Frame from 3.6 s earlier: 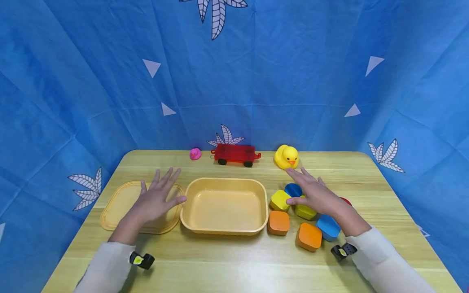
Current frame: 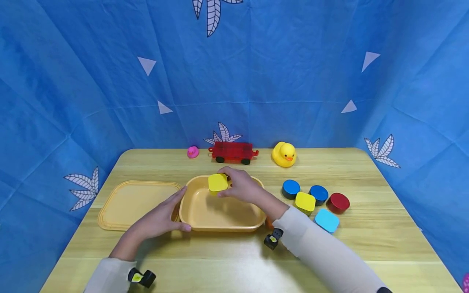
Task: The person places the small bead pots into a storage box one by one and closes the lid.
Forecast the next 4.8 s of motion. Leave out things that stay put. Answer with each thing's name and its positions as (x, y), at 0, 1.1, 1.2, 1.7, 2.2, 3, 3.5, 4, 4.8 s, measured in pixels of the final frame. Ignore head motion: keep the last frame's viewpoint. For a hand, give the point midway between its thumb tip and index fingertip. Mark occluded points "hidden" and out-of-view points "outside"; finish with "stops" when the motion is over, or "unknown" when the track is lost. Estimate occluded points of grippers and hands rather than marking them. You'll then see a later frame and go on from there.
yellow square bead pot: (218, 184) (200, 194) stops
orange square bead pot: (269, 224) (269, 224) (269, 224) (269, 224) (269, 224) (269, 224) (269, 224) (280, 221) (284, 215)
right hand: (218, 184) (203, 195) (203, 196) (205, 191) (220, 188) (259, 197) (272, 209) (274, 217) (278, 211)

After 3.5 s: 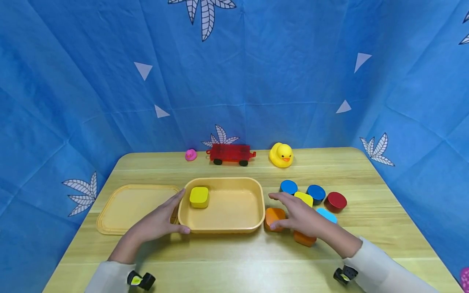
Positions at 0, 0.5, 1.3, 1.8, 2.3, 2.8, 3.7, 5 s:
orange square bead pot: (275, 219) (274, 219) (279, 212) (276, 200) (252, 194) (231, 193) (216, 195) (217, 196)
right hand: (270, 209) (272, 217) (275, 211) (272, 199) (249, 193) (228, 192) (214, 194) (226, 191)

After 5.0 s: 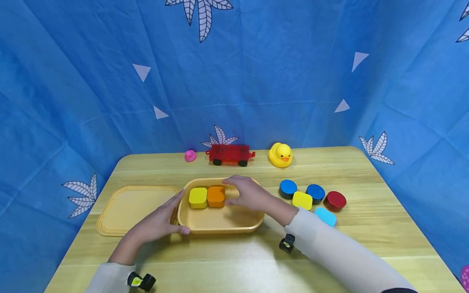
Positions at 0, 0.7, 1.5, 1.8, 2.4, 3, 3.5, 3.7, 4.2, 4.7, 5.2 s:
blue round bead pot: (288, 189) (288, 189) (288, 189) (287, 189) (286, 187) (274, 179) (252, 180) (246, 183) (236, 191) (231, 195) (231, 196)
right hand: (225, 191) (255, 182) (283, 181) (284, 184) (282, 185) (271, 178) (250, 179) (242, 182) (233, 191) (229, 194) (227, 196)

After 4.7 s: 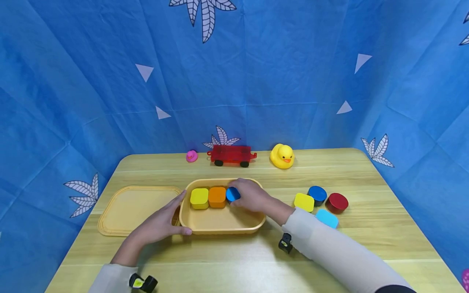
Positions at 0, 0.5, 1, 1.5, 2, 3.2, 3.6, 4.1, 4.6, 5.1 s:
yellow square bead pot: (304, 202) (304, 202) (304, 202) (304, 202) hidden (304, 203) (305, 202) (300, 195) (287, 189) (269, 183)
right hand: (230, 195) (229, 196) (232, 192) (243, 188) (264, 188) (298, 202) (298, 200) (295, 193) (283, 186) (266, 180)

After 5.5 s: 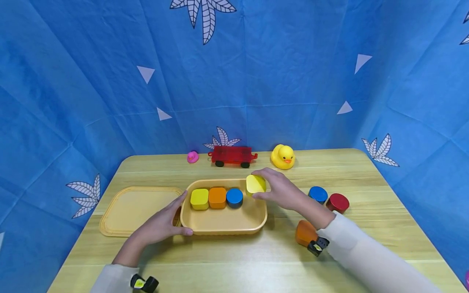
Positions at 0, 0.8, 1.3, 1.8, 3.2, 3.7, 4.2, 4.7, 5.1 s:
yellow square bead pot: (256, 186) (251, 195) stops
orange square bead pot: (305, 234) (305, 234) (305, 234) (305, 234) (309, 234) (307, 232) (293, 216) (263, 204) (237, 204)
right hand: (253, 184) (248, 193) (248, 196) (255, 191) (306, 231) (305, 231) (291, 215) (261, 203) (237, 202)

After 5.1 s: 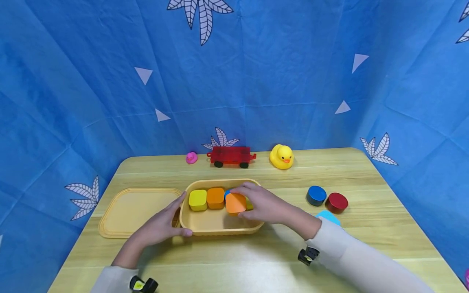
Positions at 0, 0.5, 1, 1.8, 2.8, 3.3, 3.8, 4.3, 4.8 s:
orange square bead pot: (235, 203) (210, 214) (199, 216) stops
right hand: (236, 203) (210, 212) (202, 215) (198, 218) (224, 205) (261, 195) (297, 186) (311, 190) (312, 192)

